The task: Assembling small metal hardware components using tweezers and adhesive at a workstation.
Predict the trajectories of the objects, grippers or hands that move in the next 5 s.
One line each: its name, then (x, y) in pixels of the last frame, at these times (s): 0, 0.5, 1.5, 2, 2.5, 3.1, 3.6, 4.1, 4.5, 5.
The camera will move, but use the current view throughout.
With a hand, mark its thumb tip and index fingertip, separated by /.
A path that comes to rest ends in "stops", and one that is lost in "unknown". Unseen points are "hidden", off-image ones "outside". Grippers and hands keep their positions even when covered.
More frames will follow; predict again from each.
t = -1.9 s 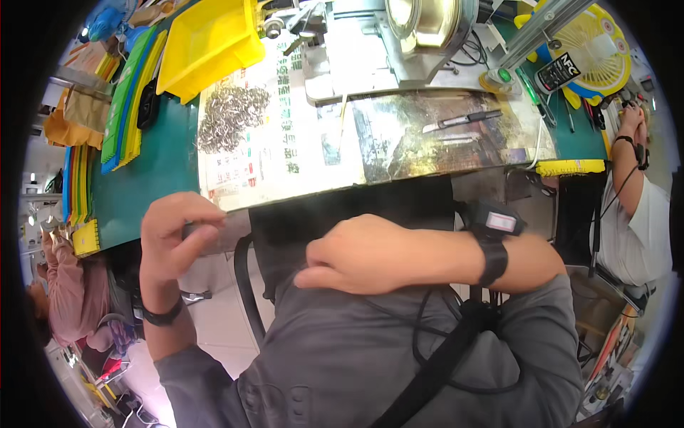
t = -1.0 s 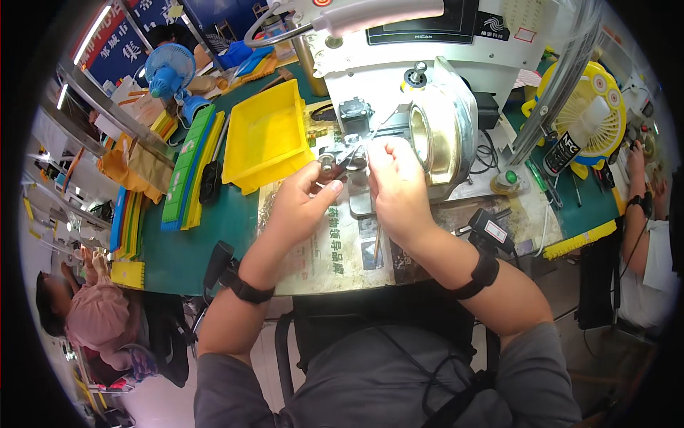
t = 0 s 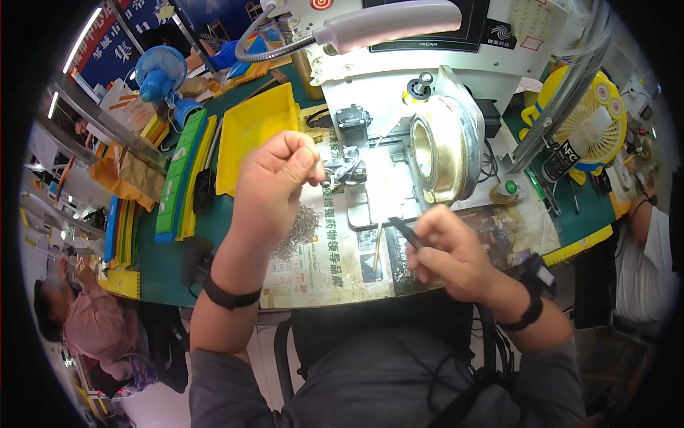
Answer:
black utility knife: (407, 234) hidden hidden (427, 214) (451, 223) (480, 234) stops
translucent white glue bottle: (587, 133) (587, 133) (587, 133) (587, 133) (587, 133) (587, 133) (587, 133) (587, 133) (587, 133) (621, 156)
left hand: (310, 150)/(314, 160) (334, 199)/(341, 200) (356, 252)/(354, 254) (240, 139)/(238, 139) (344, 193)/(339, 209) (301, 208)/(298, 207) (372, 232)/(368, 230) (372, 234)/(369, 229) (365, 237)/(360, 234) (376, 235)/(372, 231)
right hand: (416, 249)/(411, 244) (380, 177)/(370, 207) (371, 173)/(367, 207) (442, 249)/(446, 230) (371, 158)/(366, 166) (368, 206)/(368, 216) (409, 238)/(406, 246) (392, 236)/(392, 228) (589, 149)/(586, 147) (637, 159)/(628, 145)

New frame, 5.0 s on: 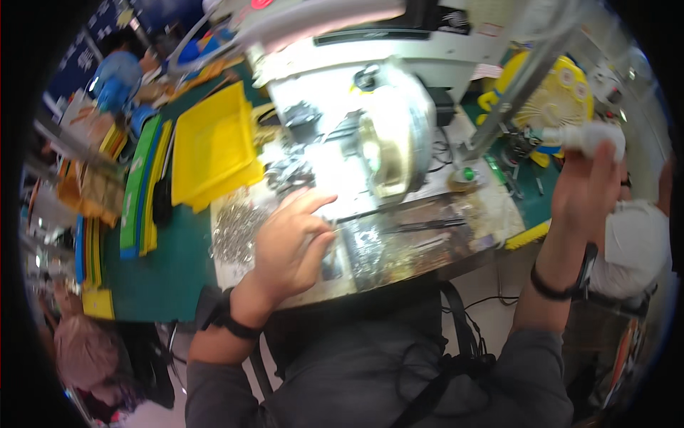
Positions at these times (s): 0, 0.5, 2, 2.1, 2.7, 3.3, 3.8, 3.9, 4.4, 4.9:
black utility knife: (430, 225) (430, 225) (430, 225) (430, 225) (430, 225) (440, 222) (422, 239) (406, 230) (395, 220) (406, 235)
translucent white glue bottle: (586, 139) (419, 200) (552, 111) stops
small metal component on thin line: (333, 229) hidden (324, 232) (325, 230) (333, 231) (335, 234) (335, 237) (334, 237) (337, 240) (341, 244)
right hand: (603, 142)/(594, 128) (409, 218)/(424, 176) (580, 98)/(581, 105) (592, 102)/(588, 105) (471, 228)/(473, 213) (471, 229)/(474, 219) (470, 238)/(448, 216) (448, 252)/(436, 219) (397, 238)/(403, 211) (380, 258)/(388, 231)

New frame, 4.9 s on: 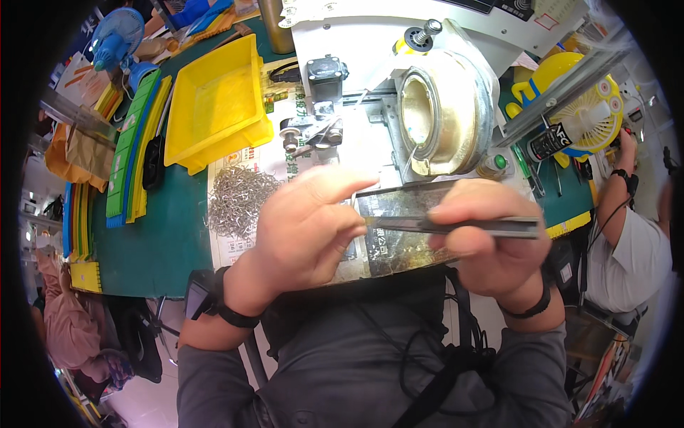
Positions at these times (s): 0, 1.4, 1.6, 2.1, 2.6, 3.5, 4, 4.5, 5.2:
black utility knife: (454, 226) (463, 205) stops
small metal component on thin line: (366, 225) hidden (371, 216) (396, 227) hidden hidden hidden hidden hidden
left hand: (359, 227)/(354, 216) (302, 210)/(299, 212) (358, 219)/(349, 217) (378, 228)/(365, 222) (345, 241)/(346, 218) (407, 259)/(428, 246) (416, 285)/(432, 279) (301, 345)/(309, 340) (401, 115)/(396, 93)
right hand: (424, 251)/(435, 219) (587, 145)/(576, 132) (554, 186)/(558, 165) (424, 231)/(439, 226) unknown

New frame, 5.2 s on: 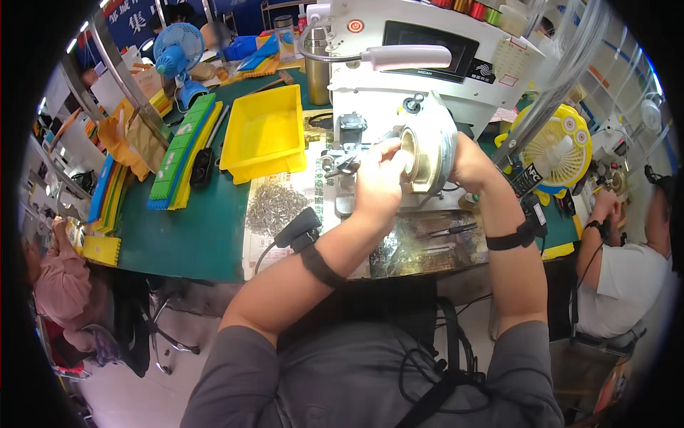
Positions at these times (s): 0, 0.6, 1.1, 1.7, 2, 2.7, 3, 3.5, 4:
left hand: (403, 158)/(402, 144) (283, 204)/(299, 212) (247, 218)/(258, 219) (300, 250)/(302, 242) (331, 247)/(337, 243) (344, 224)/(343, 220) (329, 188)/(323, 179) (314, 187)/(310, 182) (332, 185)/(322, 188)
right hand: (427, 161)/(418, 156) (473, 159)/(478, 154) (312, 268)/(309, 245) (344, 267)/(346, 260) (342, 250)/(342, 240) (355, 224)/(361, 220) (359, 175)/(359, 169) (364, 170)/(360, 157) (363, 169)/(358, 159)

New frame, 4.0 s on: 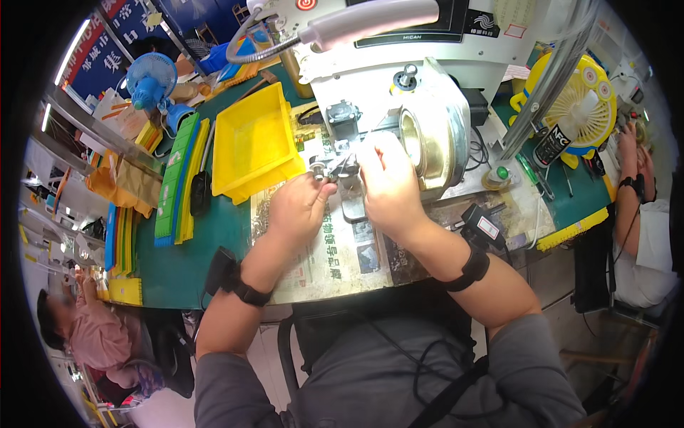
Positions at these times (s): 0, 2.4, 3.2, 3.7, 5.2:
thin wooden stick tool: hidden hidden (370, 212) hidden (373, 225)
left hand: (333, 188)/(324, 192) (290, 217)/(281, 220) (316, 185)/(306, 192) (333, 185)/(326, 189) (361, 278)/(380, 266)
right hand: (363, 166)/(354, 155) (626, 83)/(622, 69) (377, 249)/(372, 236) (356, 158)/(351, 159) (382, 246)/(378, 250)

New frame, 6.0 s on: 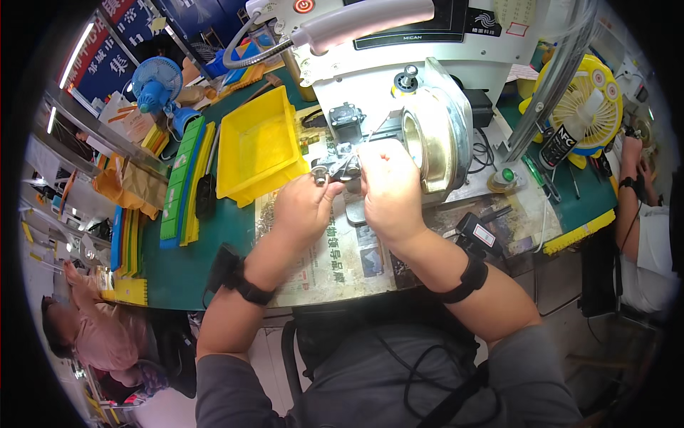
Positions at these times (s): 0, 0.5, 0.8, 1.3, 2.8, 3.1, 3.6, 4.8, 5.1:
thin wooden stick tool: hidden hidden hidden hidden (377, 249) (377, 249) (377, 249) (376, 223) (376, 216)
left hand: (339, 189)/(330, 193) (334, 212)/(327, 183) (306, 154)/(309, 138) (338, 142)/(346, 134) (352, 230)/(356, 227) (349, 231)/(351, 226) (338, 190)/(328, 194) (327, 214)/(318, 188) (343, 217)/(349, 200)
right hand: (359, 154)/(357, 160) (373, 174)/(366, 179) (365, 177)/(364, 187) (372, 174)/(365, 182) (394, 245)/(380, 234) (392, 244)/(375, 227) (361, 160)/(355, 163) (362, 162)/(358, 174) (376, 239)/(370, 245)

